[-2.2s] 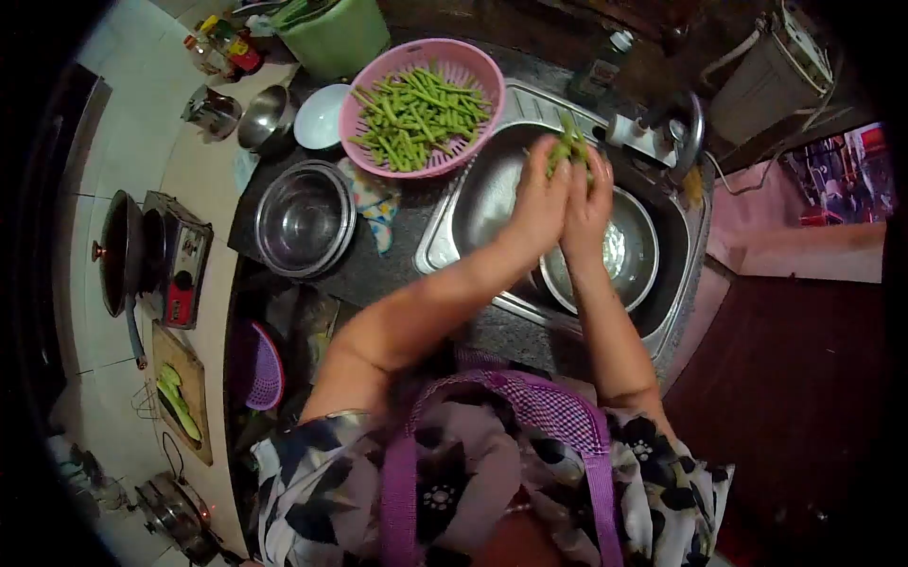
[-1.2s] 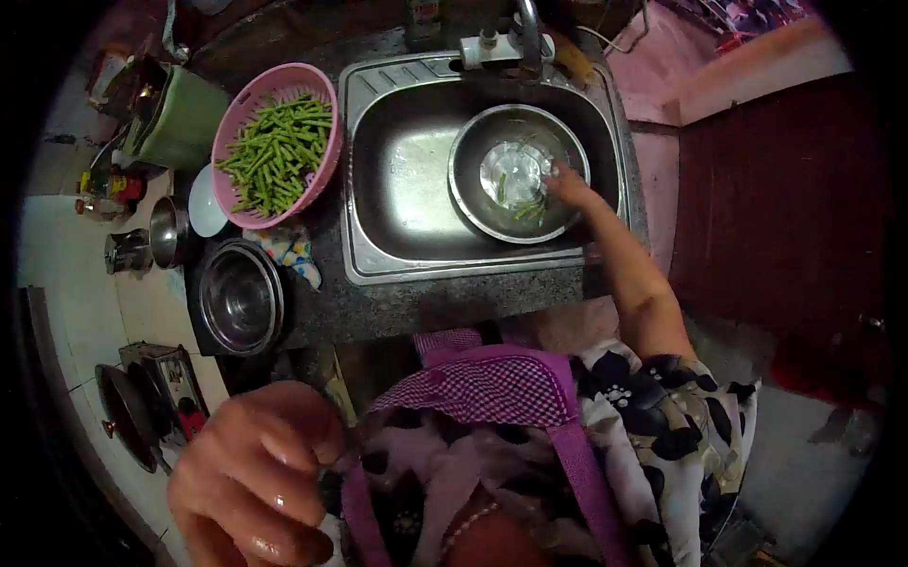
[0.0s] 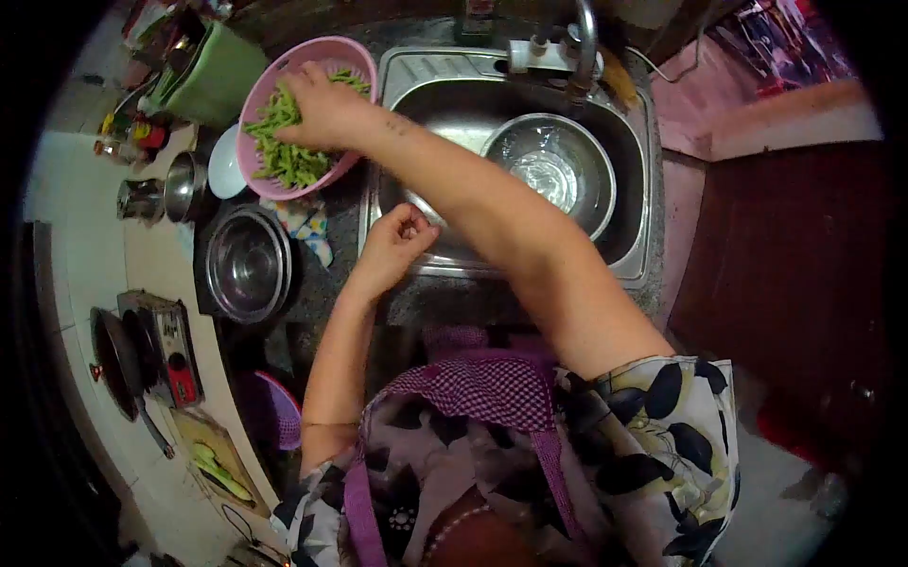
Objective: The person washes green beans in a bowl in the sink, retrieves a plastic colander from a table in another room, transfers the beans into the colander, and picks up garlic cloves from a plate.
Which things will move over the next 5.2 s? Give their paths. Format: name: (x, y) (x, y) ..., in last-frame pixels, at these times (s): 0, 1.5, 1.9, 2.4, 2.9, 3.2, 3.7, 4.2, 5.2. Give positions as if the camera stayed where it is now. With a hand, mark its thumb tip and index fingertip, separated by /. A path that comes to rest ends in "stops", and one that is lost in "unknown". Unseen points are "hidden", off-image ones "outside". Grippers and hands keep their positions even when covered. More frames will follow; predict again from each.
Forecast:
pink plastic colander: (306, 118) (306, 118) (306, 118) (306, 118) (306, 118) (316, 129) (293, 166) (293, 181) (154, 327)
large steel basin: (549, 177) (549, 177) (554, 188) (573, 182) (549, 228) (466, 222) (354, 68) (276, 85) (196, 202)
stack of steel bowls: (248, 264) (248, 264) (248, 264) (248, 264) (248, 264) (248, 264) (248, 264) (248, 264) (269, 291)
left hand: (435, 232)/(423, 235) (538, 229)/(536, 214) (492, 196)/(480, 180) (500, 183)/(502, 177) (331, 219)/(347, 201) (311, 197)/(306, 191) (289, 252)/(277, 235) (289, 277)/(271, 255) (188, 401)/(172, 379)
right hand: (290, 109)/(300, 77) (572, 214)/(568, 199) (599, 189)/(617, 168) (636, 189)/(643, 186) (620, 271)/(629, 275) (584, 242)/(591, 254) (470, 85)/(478, 86) (410, 86)/(395, 105) (301, 269)/(295, 237)

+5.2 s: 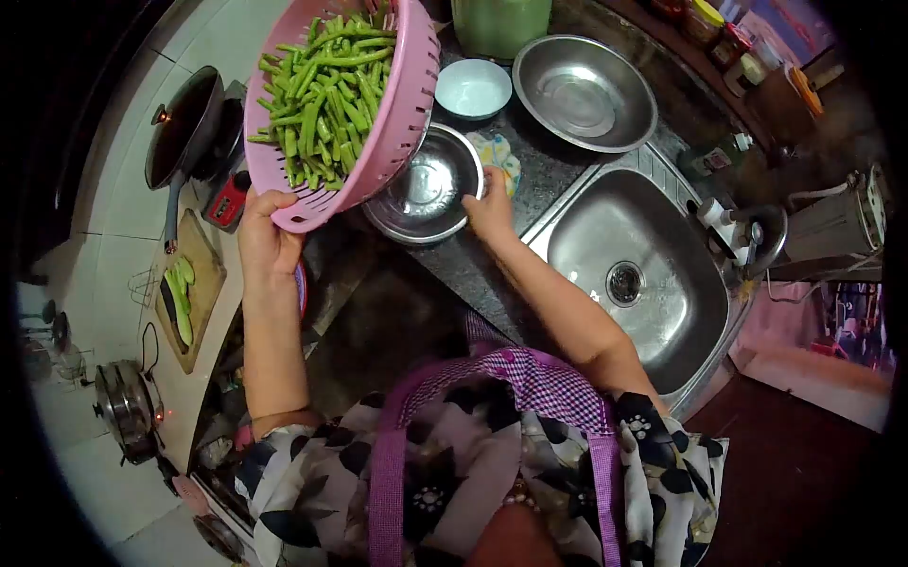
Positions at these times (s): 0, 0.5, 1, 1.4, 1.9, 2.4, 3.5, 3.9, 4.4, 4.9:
pink plastic colander: (340, 102) (369, 87) (403, 82) (441, 64) (547, 112) (614, 209) (641, 222) (741, 248) (656, 205) (363, 112)
stack of steel bowls: (426, 184) (484, 205) (667, 279) (527, 229) (416, 221) stops
left hand: (287, 195)/(284, 161) (304, 174)/(302, 137) (325, 161)/(327, 130) (347, 138)/(352, 108) (437, 161)/(432, 120) (533, 214)/(532, 184) (548, 188)/(543, 199) (577, 226)/(572, 225) (554, 192)/(553, 192) (307, 176)/(313, 162)
right hand: (466, 194)/(482, 168) (539, 234)/(547, 205) (617, 291)/(614, 283) (555, 268)/(556, 241) (574, 219)/(556, 202) (681, 277)/(674, 245) (687, 298)/(685, 279) (753, 352)/(757, 320) (727, 286)/(718, 260) (441, 79)/(431, 93)

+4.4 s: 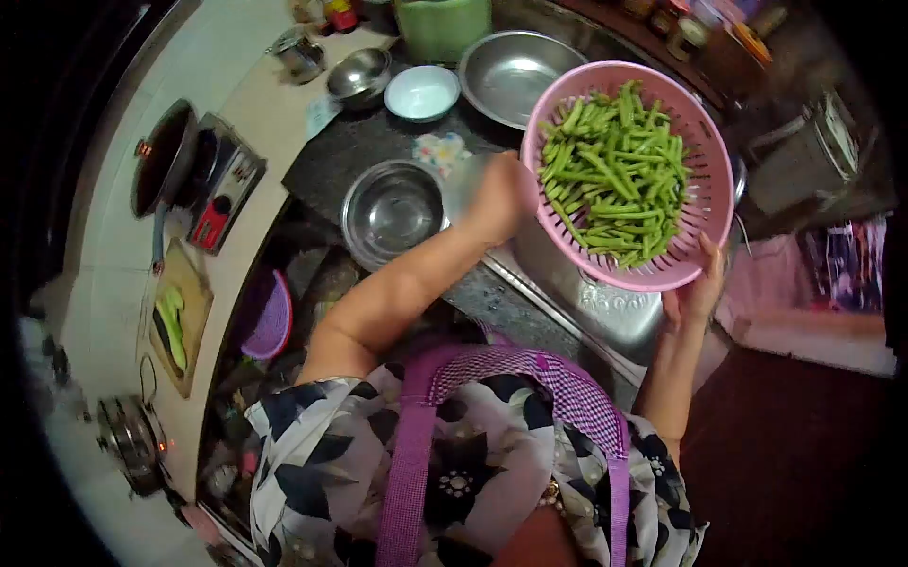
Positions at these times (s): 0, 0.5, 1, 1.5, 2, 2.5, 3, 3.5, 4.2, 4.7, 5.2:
pink plastic colander: (627, 174) (329, 124) (315, 178) (337, 177) stops
left hand: (528, 177)/(527, 177) (293, 188)/(297, 175) (308, 243)/(327, 236) (440, 272)/(415, 258) (405, 430)/(410, 409) (330, 465)/(339, 464) (335, 483)/(340, 478) outside outside outside outside
right hand: (708, 240)/(696, 218) (410, 82)/(402, 97) (365, 130)/(371, 139) (416, 122)/(427, 114) (385, 415)/(376, 406) (304, 446)/(302, 443) (300, 444)/(296, 440) (378, 543)/(380, 541) outside/(405, 566) outside/(402, 566) outside/(387, 565)

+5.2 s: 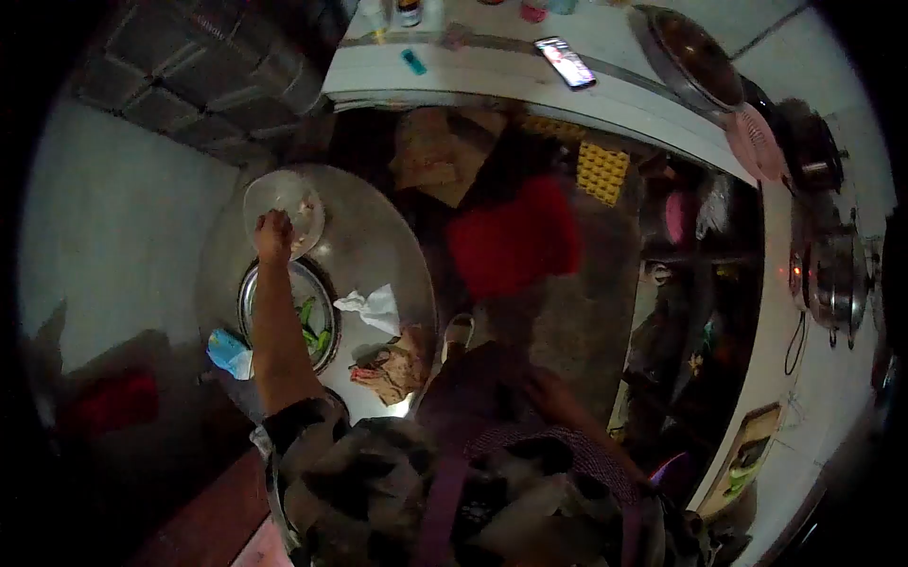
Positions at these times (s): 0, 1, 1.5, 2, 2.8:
handful of garlic cloves: (278, 221) (658, 529) outside outside hidden
left hand: (281, 214)/(281, 216) (661, 533)/(657, 531) outside outside outside
right hand: (526, 388)/(526, 375) (612, 531)/(612, 527) outside outside outside

